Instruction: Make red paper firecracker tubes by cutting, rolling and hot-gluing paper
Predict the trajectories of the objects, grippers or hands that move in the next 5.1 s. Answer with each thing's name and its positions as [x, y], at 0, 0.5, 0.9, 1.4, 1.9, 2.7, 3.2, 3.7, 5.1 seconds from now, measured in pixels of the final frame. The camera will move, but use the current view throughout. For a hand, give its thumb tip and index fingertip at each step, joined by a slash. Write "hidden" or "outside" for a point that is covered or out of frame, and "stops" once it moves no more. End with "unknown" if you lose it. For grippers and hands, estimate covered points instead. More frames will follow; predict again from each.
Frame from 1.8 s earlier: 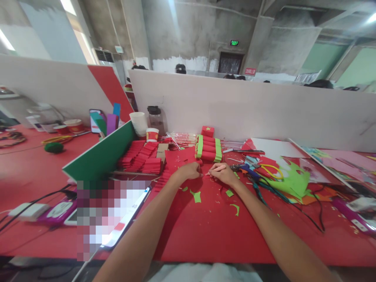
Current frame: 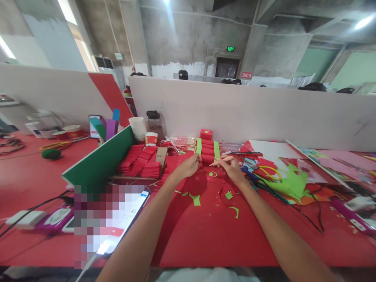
pink pencil: [222, 161] [218, 162] [219, 162] [214, 165] [208, 168] hidden hidden hidden hidden
left hand: [197, 163]/[201, 163] [207, 169]/[211, 163] [210, 169]/[212, 165] [212, 166]/[210, 171] [200, 168]/[200, 169] [203, 180]/[206, 180] [202, 180]/[203, 182] stops
right hand: [218, 159]/[215, 166] [219, 159]/[221, 162] [217, 162]/[219, 163] [216, 162]/[216, 164] [210, 178]/[212, 176] [211, 187]/[212, 180] [225, 172]/[228, 169] [244, 175]/[247, 172] [253, 175]/[251, 173]

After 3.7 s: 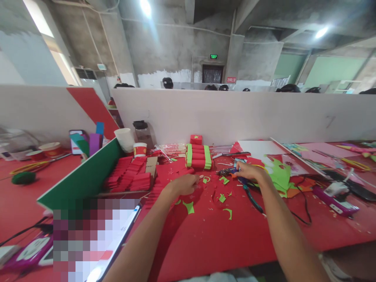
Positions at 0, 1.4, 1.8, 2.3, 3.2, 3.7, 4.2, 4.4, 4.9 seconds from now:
scissors with red and yellow handles: [257, 164] hidden hidden hidden hidden [257, 161] [265, 146] [253, 145] [214, 165]
small red paper piece: hidden hidden hidden hidden hidden hidden [198, 187] [200, 179] [197, 165]
left hand: [195, 186]/[196, 188] [196, 186]/[196, 188] [196, 186]/[196, 188] [194, 187]/[195, 188] [194, 187]/[195, 189] [197, 186]/[196, 188] [197, 186]/[200, 187] [198, 181]/[199, 182] [196, 161]/[193, 161]
right hand: [235, 175]/[238, 172] [243, 174]/[242, 173] [243, 174]/[240, 174] [248, 169]/[246, 167] [254, 175]/[250, 168] [258, 164]/[257, 157] [265, 153]/[270, 144] [248, 150]/[255, 142] [215, 160]/[210, 161]

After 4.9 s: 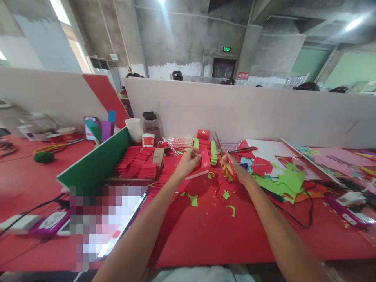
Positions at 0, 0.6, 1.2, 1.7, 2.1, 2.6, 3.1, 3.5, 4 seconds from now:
scissors with red and yellow handles: [224, 160] [217, 166] [212, 167] stops
small red paper piece: [203, 159] [197, 153] [199, 155] stops
left hand: [203, 155]/[200, 155] [195, 147]/[193, 152] [198, 148]/[197, 154] [200, 150]/[198, 157] stops
right hand: [222, 156]/[216, 156] [213, 167]/[208, 167] [210, 165]/[204, 168] [208, 165]/[204, 168] [206, 167]/[205, 169] [206, 168]/[205, 168] [210, 167]/[203, 168] [208, 166]/[203, 168] [207, 166]/[205, 169]

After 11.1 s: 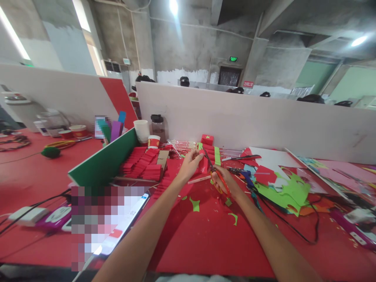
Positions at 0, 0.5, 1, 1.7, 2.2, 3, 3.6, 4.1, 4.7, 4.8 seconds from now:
small red paper piece: [204, 161] [204, 161] [204, 161] [205, 160] [204, 160] [205, 163] [205, 164] [205, 165] [202, 156] [200, 154]
left hand: [205, 154]/[201, 158] [205, 154]/[202, 158] [205, 154]/[203, 159] [207, 156]/[203, 159] [205, 154]/[202, 159] [207, 159]/[203, 164] [207, 160]/[203, 165] [208, 160]/[205, 165] [209, 161]/[204, 156] [207, 158]/[202, 153]

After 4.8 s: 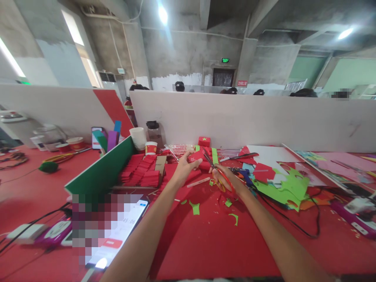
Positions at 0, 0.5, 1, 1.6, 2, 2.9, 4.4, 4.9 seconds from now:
left hand: [203, 160]/[198, 156] [197, 155]/[192, 160] [200, 158]/[196, 157] [201, 156]/[197, 163] [202, 156]/[198, 164] [204, 156]/[202, 161] stops

